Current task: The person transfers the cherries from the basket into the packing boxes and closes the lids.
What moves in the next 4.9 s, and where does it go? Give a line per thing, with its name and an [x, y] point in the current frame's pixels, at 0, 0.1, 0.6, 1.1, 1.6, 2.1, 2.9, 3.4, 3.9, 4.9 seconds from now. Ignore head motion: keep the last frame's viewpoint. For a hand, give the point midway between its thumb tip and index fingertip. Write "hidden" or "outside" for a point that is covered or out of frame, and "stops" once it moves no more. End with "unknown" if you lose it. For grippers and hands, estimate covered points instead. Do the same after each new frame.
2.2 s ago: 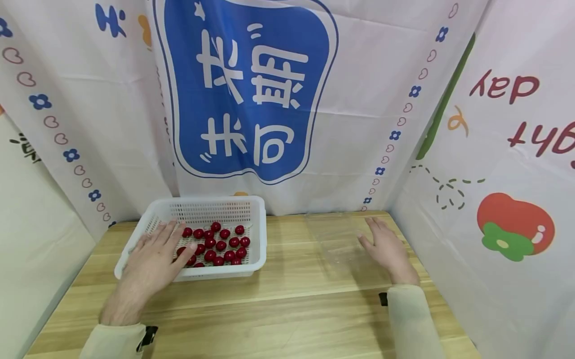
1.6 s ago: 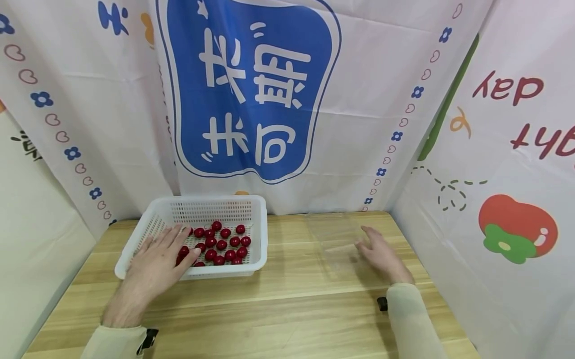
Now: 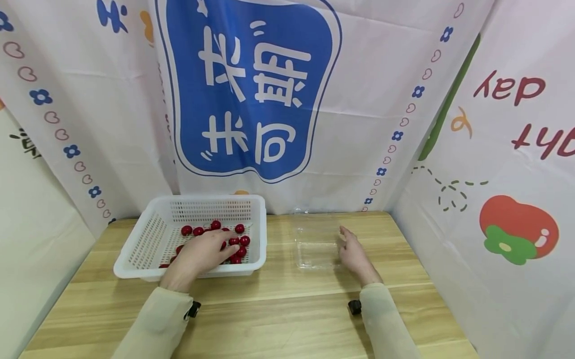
red cherry: hidden hidden hidden [228, 255] [227, 240] [243, 235] [283, 245] [295, 254] [306, 263] [306, 263]
left hand: [230, 244] [230, 246] [226, 253] [224, 253] [226, 242] [240, 235] [277, 245] [287, 254] [288, 256] [251, 234]

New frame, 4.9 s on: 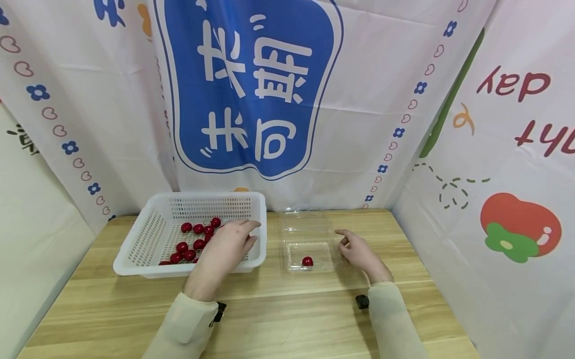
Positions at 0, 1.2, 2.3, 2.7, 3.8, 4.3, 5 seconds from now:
red cherry: [218, 257] [218, 257] [219, 254] [220, 249] [238, 233] [252, 232] [274, 237]
left hand: [251, 231] [217, 247] [216, 258] [217, 255] [237, 234] [250, 232] [271, 239]

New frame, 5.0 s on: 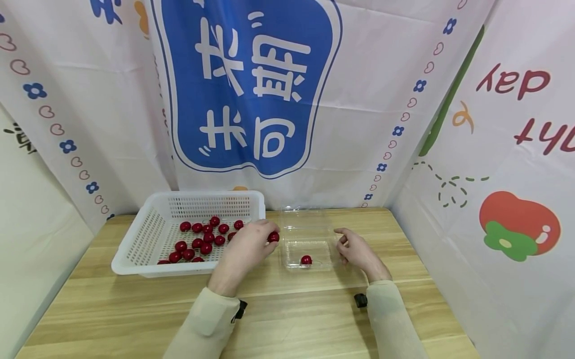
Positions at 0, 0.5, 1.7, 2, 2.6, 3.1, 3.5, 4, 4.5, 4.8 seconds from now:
red cherry: [273, 236] [286, 241] [301, 256] [292, 260] stops
left hand: [270, 238] [283, 244] [296, 256] [295, 252] [276, 241] [254, 235] [246, 241] [237, 251] [233, 255] [233, 256]

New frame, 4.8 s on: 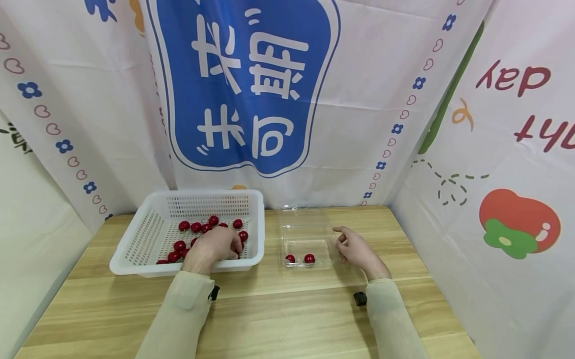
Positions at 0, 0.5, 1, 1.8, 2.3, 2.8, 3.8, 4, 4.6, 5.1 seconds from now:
red cherry: [234, 255] [232, 255] [226, 253] [226, 241] [231, 233] [241, 229] [270, 237] [278, 240] [289, 249] [296, 255]
left hand: [232, 256] [227, 255] [220, 257] [221, 246] [226, 238] [239, 231] [267, 239] [275, 242] [284, 251] [290, 254]

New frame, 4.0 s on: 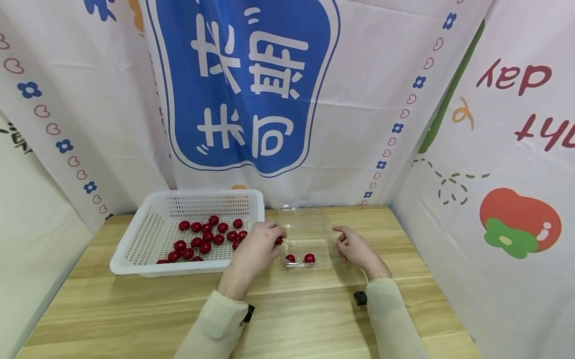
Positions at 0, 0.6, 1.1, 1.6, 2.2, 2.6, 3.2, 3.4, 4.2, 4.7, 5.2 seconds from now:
red cherry: [278, 239] [289, 249] [296, 254] [303, 262] stops
left hand: [275, 242] [284, 250] [291, 254] [291, 251] [271, 234] [249, 229] [219, 234] [216, 236] [204, 245] [201, 247] [198, 251]

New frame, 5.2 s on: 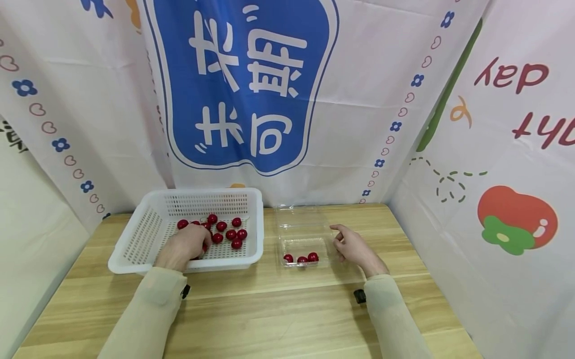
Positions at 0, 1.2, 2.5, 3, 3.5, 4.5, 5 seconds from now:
red cherry: [204, 247] [219, 235] [260, 235] [276, 242] [288, 249] [296, 253] [307, 243]
left hand: [197, 251] [219, 238] [255, 237] [269, 243] [280, 250] [287, 251] [274, 241]

